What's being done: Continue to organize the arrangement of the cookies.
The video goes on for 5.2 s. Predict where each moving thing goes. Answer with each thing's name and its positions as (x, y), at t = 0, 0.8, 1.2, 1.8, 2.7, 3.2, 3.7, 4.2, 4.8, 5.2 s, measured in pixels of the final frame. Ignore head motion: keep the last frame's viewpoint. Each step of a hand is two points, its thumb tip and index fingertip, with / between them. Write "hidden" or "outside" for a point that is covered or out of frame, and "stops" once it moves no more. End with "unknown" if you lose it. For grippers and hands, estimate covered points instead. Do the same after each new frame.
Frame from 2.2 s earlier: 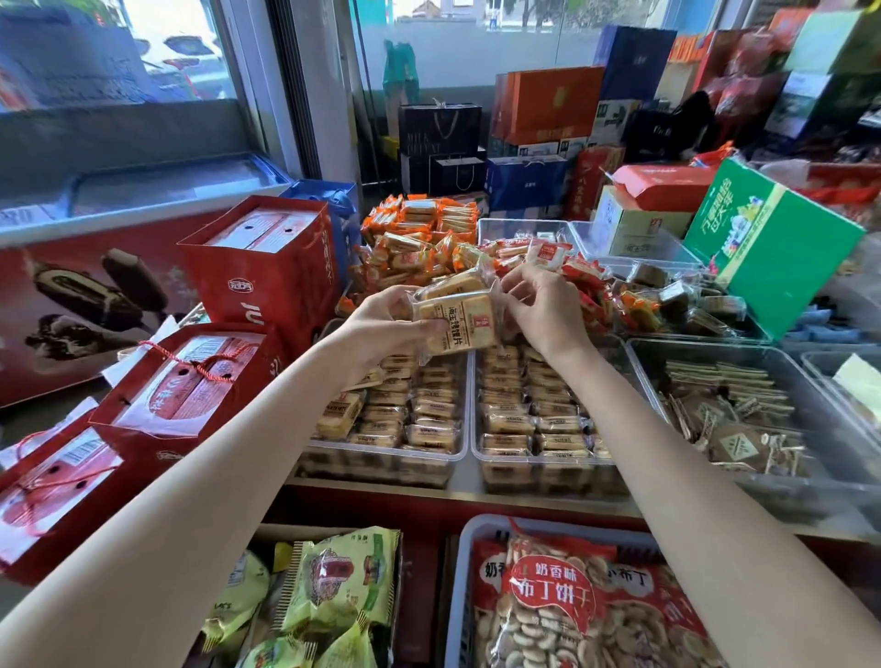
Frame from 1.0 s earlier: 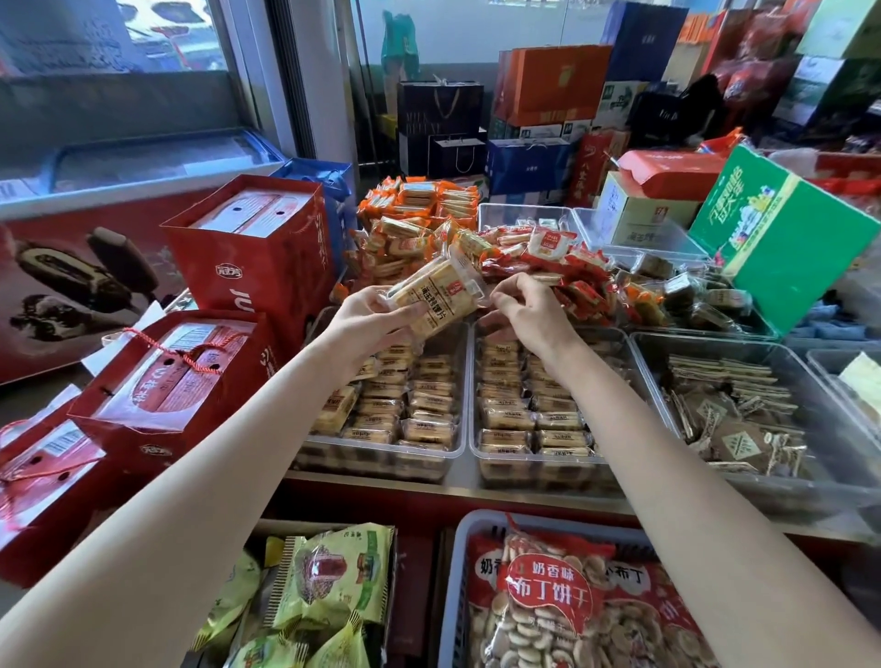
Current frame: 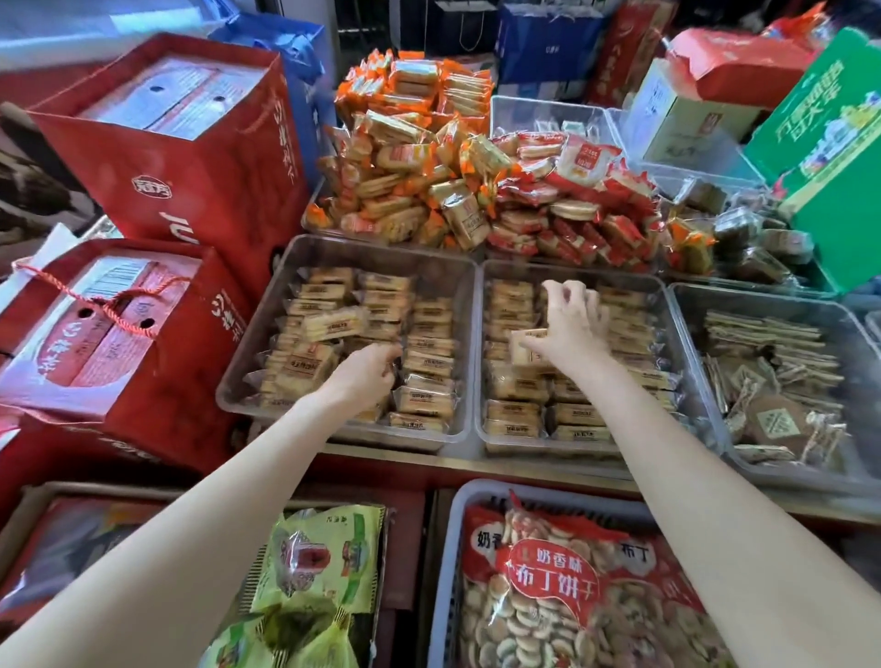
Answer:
stack of wrapped tan cookie packets: (429, 361) (432, 320) (461, 297) (505, 304) (534, 363) (529, 335) (518, 334) (534, 293) (459, 268) (464, 286)
left hand: (384, 367)/(399, 344) (375, 382)/(394, 342) (423, 283)/(422, 275) (452, 267)/(446, 249) (468, 305)/(449, 309) (466, 328)/(472, 311) (441, 299)/(449, 282) (473, 310)/(466, 312) (445, 280)/(451, 264) (460, 296)/(452, 273)
right hand: (520, 336)/(548, 285) (443, 345)/(446, 293) (480, 316)/(474, 267) (524, 326)/(514, 270) (557, 380)/(546, 297) (521, 348)/(555, 257) (532, 319)/(551, 276) (564, 293)/(572, 267) (566, 306)/(549, 287) (514, 315)/(523, 315)

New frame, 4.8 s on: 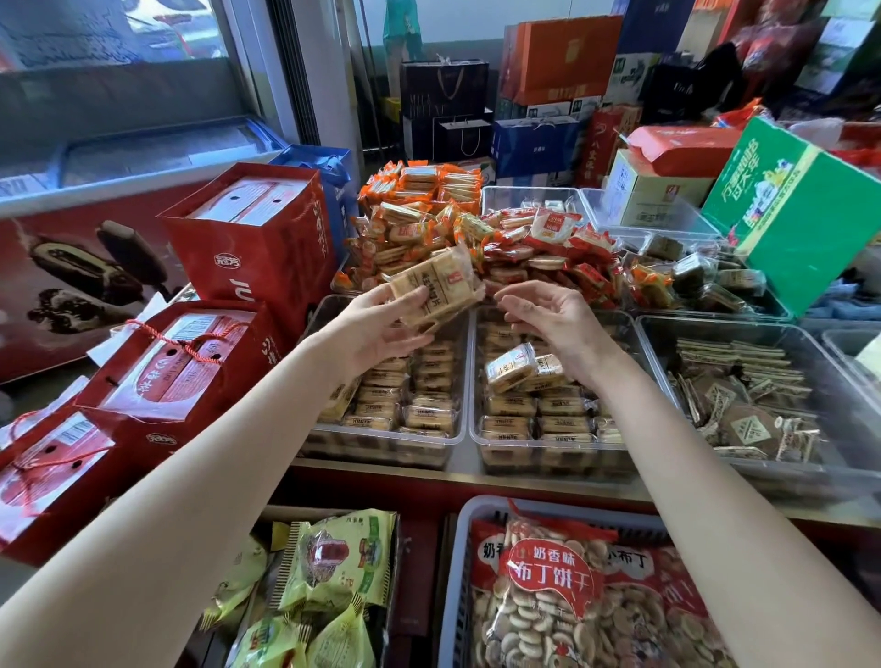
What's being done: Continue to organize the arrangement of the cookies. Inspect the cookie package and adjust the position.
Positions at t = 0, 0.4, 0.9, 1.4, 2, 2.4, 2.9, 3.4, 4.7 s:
stack of wrapped tan cookie packets: (435, 288) (443, 304) (514, 377) (559, 410) stops
stack of wrapped tan cookie packets: (429, 412) (429, 412) (429, 412) (429, 412) (423, 396) (461, 322) (483, 279) (488, 295) (480, 312)
left hand: (424, 294)/(431, 287) (437, 307)/(434, 295) (517, 376)/(510, 371) (384, 407)/(396, 390) (367, 398)/(379, 385) (421, 320)/(425, 316) (433, 282)/(438, 269) (445, 305)/(438, 302) (470, 320)/(454, 298)
right hand: (502, 302)/(495, 294) (478, 321)/(484, 320) (515, 376)/(530, 348) (435, 387)/(436, 361) (441, 407)/(424, 371) (473, 346)/(465, 309) (507, 319)/(487, 273) (507, 328)/(496, 280) (525, 308)/(517, 307)

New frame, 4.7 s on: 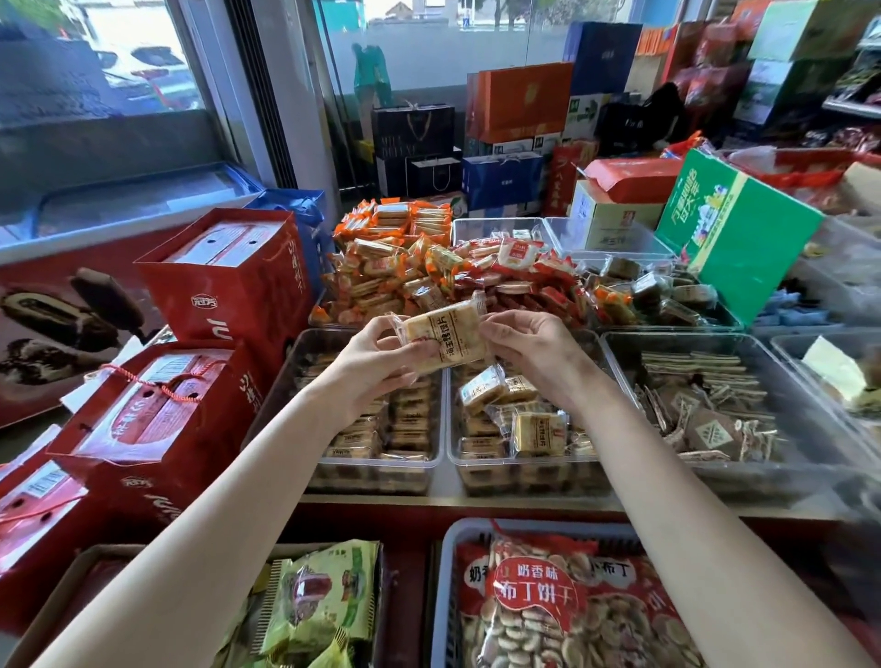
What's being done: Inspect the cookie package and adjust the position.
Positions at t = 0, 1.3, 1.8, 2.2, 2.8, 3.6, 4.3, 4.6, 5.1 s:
stack of wrapped tan cookie packets: (445, 335) (497, 358) (576, 386) stops
wrapped tan cookie packet: hidden (409, 452) (409, 452) (404, 452) (417, 372) (437, 338) (494, 336) (513, 364) (522, 356)
left hand: (434, 343)/(420, 323) (413, 403)/(415, 384) (401, 446)/(414, 446) (402, 440)/(401, 440) (397, 374)/(398, 353) (417, 367)/(408, 336) (364, 365)/(367, 357) (360, 437)/(369, 412) (348, 445)/(351, 451)
right hand: (482, 329)/(477, 328) (486, 372)/(514, 346) (507, 365)/(518, 348) (441, 417)/(440, 412) (425, 371)/(436, 351) (470, 326)/(472, 329) (516, 340)/(513, 340) (522, 356)/(534, 344) (401, 451)/(394, 452)

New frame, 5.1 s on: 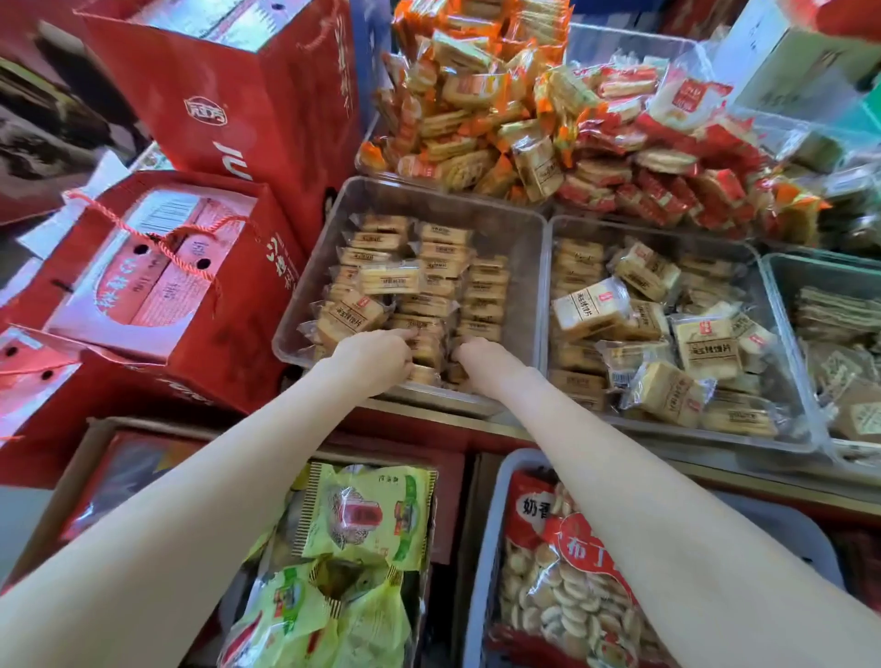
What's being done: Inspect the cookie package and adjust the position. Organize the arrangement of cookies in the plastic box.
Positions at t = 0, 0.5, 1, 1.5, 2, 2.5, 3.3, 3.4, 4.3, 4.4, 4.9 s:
wrapped tan cookie packet: hidden (473, 354) (473, 352) (497, 339) (526, 317) (525, 325) (519, 325) (528, 356) outside outside hidden
left hand: (410, 360)/(409, 363) (393, 358)/(403, 354) (424, 361)/(441, 332) (460, 363)/(465, 298) (503, 323)/(504, 288) (470, 310)/(473, 308) (501, 301)/(501, 305) (509, 321)/(513, 324) outside outside outside
right hand: (470, 370)/(458, 367) (493, 345)/(479, 353) (490, 351)/(481, 355) (521, 314)/(513, 299) (556, 333)/(549, 273) (579, 319)/(585, 322) (550, 312)/(550, 280) (537, 316)/(537, 294) outside outside outside

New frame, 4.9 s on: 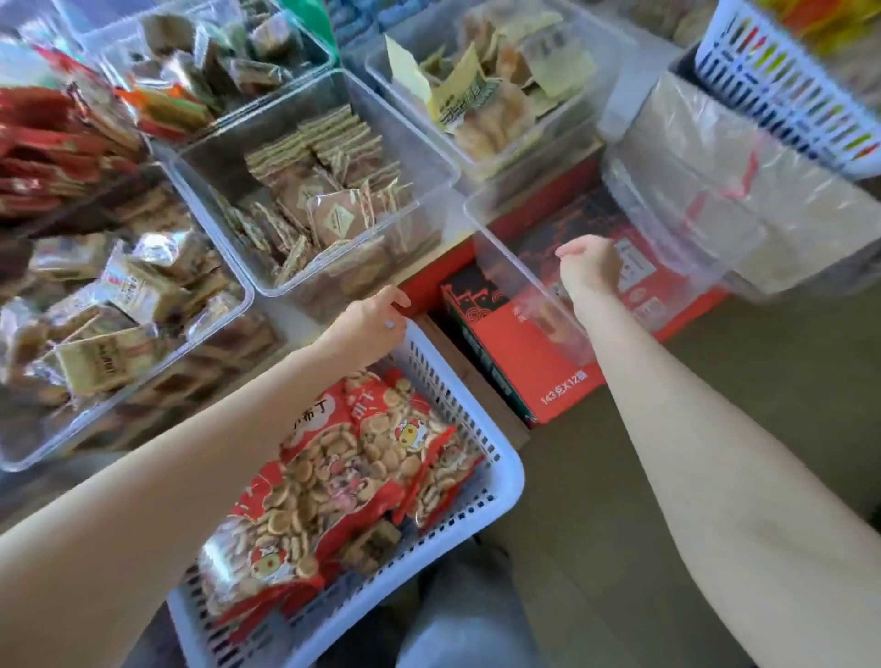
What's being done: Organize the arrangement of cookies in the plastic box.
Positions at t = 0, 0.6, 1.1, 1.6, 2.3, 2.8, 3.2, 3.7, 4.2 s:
left hand: (395, 324)/(404, 302) outside outside outside outside outside outside outside outside
right hand: (576, 259)/(561, 251) outside outside/(6, 478) outside outside outside outside outside outside

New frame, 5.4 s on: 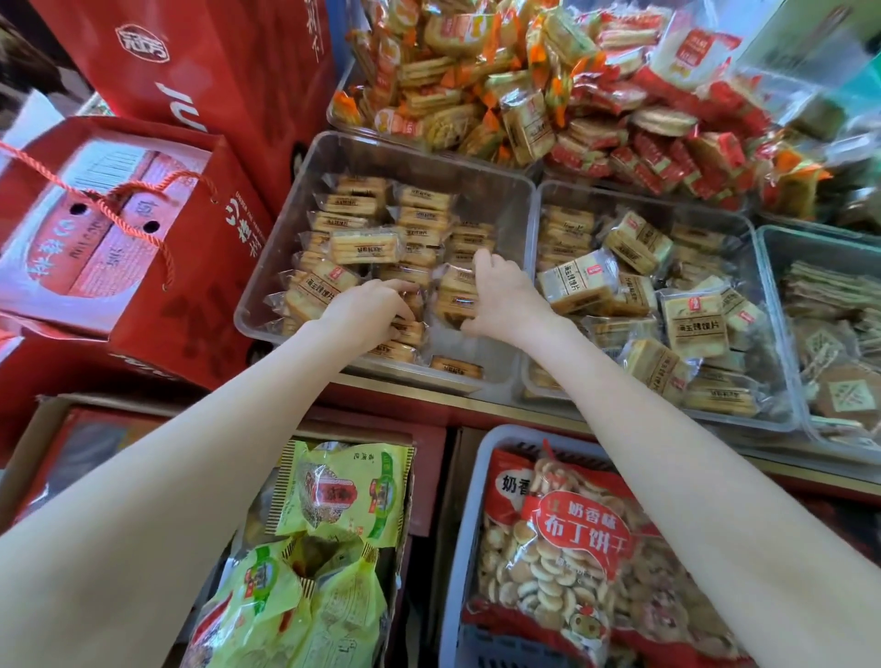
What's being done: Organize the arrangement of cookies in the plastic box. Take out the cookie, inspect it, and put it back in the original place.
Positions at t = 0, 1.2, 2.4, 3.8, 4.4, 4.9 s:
stack of wrapped tan cookie packets: (458, 293) (561, 236) (520, 233) (450, 246) (466, 292) (446, 338)
left hand: (391, 325)/(415, 313) (531, 242)/(514, 114) (513, 322)/(528, 199) (436, 292)/(443, 206) (417, 315)/(434, 297) unknown
right hand: (463, 321)/(473, 268) (602, 280)/(609, 215) (617, 197)/(617, 192) (482, 276)/(488, 235) (477, 308)/(481, 264) (461, 337)/(451, 308)

